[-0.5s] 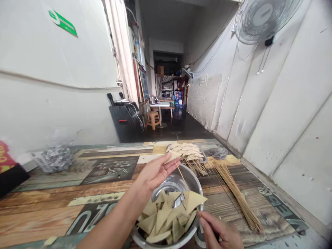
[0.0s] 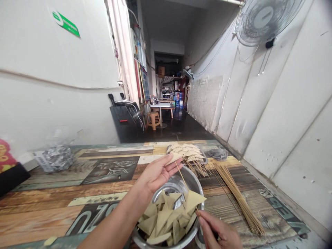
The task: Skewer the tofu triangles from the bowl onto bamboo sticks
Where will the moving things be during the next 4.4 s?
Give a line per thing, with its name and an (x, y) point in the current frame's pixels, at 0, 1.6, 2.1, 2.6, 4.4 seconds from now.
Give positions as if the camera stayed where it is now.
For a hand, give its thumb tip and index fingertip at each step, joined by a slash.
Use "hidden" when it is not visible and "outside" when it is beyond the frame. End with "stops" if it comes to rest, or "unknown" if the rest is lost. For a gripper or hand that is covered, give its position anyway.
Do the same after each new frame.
bamboo skewer: (187, 187) hidden hidden hidden (225, 204)
tofu triangle: (193, 200) hidden hidden hidden (224, 197)
tofu triangle: (174, 158) (176, 160) (178, 163) (185, 169) (216, 178)
left hand: (172, 156)/(173, 154) (174, 157)/(175, 155) (175, 158)/(176, 157) (182, 164)/(183, 163) (189, 181)/(188, 184)

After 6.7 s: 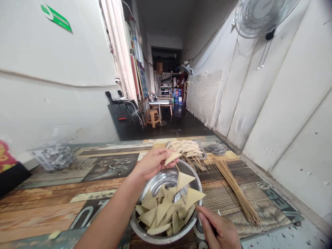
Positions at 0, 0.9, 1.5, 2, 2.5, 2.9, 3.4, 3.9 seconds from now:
bamboo skewer: (189, 187) (188, 187) (186, 182) (185, 181) (184, 180) (184, 179) (184, 178) (203, 167)
tofu triangle: (193, 196) (192, 196) (190, 192) (188, 191) (188, 190) (188, 189) (188, 188) (203, 166)
tofu triangle: (184, 180) (183, 181) (181, 176) (180, 175) (180, 174) (180, 173) (180, 171) (197, 153)
tofu triangle: (172, 158) (173, 158) (173, 155) (173, 157) (175, 158) (176, 158) (177, 159) (193, 144)
left hand: (173, 153)/(177, 153) (173, 153)/(177, 156) (172, 151)/(177, 155) (173, 152)/(178, 156) (174, 153)/(180, 158) (175, 153)/(181, 158) (177, 154)/(183, 160) (171, 148)/(176, 150)
right hand: (202, 219)/(196, 209) (201, 220)/(195, 210) (198, 214)/(193, 205) (194, 213)/(190, 203) (195, 211)/(190, 201) (194, 210)/(190, 201) (194, 208)/(190, 198) (208, 178)/(204, 175)

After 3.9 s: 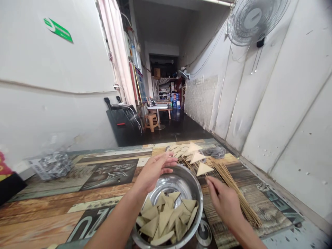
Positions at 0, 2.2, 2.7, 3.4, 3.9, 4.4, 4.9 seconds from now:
bamboo skewer: hidden (224, 153) (224, 157) (198, 202) (187, 194) (187, 192) (187, 190)
tofu triangle: hidden (175, 197) (177, 187) (181, 172) (173, 161) stops
left hand: (171, 153)/(176, 154) (175, 208)/(171, 198) (179, 202)/(175, 196) (180, 169)/(182, 164) (172, 163)/(170, 157) stops
right hand: (208, 182)/(205, 179) (225, 158)/(228, 159) (226, 165)/(224, 168) (201, 207)/(199, 212) (189, 205)/(184, 198) (189, 200)/(184, 193) (190, 199)/(185, 194)

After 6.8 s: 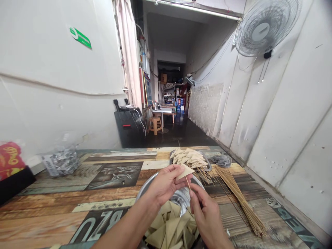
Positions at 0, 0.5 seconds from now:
right hand: (191, 195)/(186, 186) (203, 216)/(195, 214)

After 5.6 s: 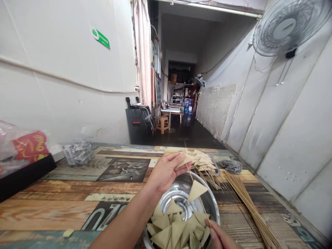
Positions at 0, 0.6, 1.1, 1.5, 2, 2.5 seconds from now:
bamboo skewer: hidden hidden (204, 199) (211, 200) (235, 205) (233, 209)
tofu triangle: hidden hidden (197, 184) (205, 184) (229, 190) (226, 193)
tofu triangle: (185, 160) (187, 162) (191, 167) (198, 171) (223, 175) (220, 178)
left hand: (184, 155)/(186, 155) (187, 157)/(189, 157) (191, 162)/(194, 164) (192, 167)/(195, 170) (204, 224)/(206, 218) (204, 193)/(201, 192)

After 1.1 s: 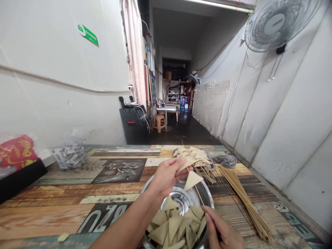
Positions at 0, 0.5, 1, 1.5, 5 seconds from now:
bamboo skewer: (199, 193) (205, 194) (228, 197) (227, 201) hidden
tofu triangle: (192, 180) (199, 179) (222, 183) (220, 186) hidden
tofu triangle: (186, 163) (193, 167) (216, 170) (213, 173) hidden
tofu triangle: hidden hidden hidden (191, 189) (176, 165)
left hand: (185, 159)/(188, 160) (186, 163)/(190, 166) (200, 217)/(202, 211) (199, 188)/(196, 187) (175, 163)/(178, 162)
right hand: (208, 220)/(201, 209) (216, 218)/(209, 206) (242, 228)/(233, 216) (241, 232)/(232, 219) unknown

